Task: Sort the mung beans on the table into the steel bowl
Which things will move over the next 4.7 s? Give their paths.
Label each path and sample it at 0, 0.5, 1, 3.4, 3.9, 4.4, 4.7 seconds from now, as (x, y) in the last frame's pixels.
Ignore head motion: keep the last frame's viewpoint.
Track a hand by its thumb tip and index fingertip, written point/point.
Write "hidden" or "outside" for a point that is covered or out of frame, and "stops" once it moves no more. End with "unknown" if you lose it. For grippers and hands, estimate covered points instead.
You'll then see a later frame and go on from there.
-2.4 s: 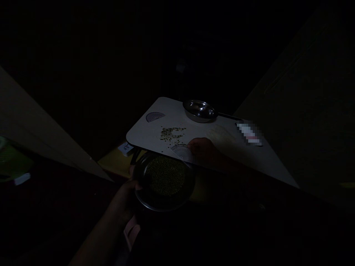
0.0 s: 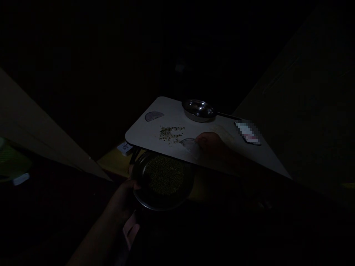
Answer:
clear plastic protractor: (190, 145) (189, 141) (195, 146) (174, 138) (198, 134) (187, 138) (184, 137)
right hand: (197, 140)/(196, 145) (197, 138)/(194, 142) (204, 142)/(201, 147) (180, 134)/(179, 138) (202, 132)/(204, 136) (192, 135)/(190, 138) (187, 131)/(185, 135)

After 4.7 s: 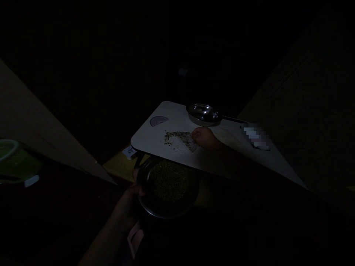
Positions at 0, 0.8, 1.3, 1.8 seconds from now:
clear plastic protractor: (189, 141) (183, 147) (183, 149) (185, 155)
right hand: (192, 135)/(190, 139) (189, 143)/(189, 146) (188, 144)/(190, 149) (194, 153)/(196, 159)

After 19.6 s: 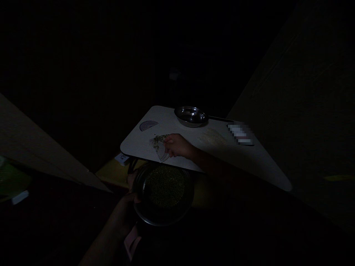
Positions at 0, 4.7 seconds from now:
clear plastic protractor: (159, 149) (171, 152)
small pile of loose mung beans: (159, 141) (170, 140)
right hand: (165, 146)/(162, 145) (173, 143)/(171, 144)

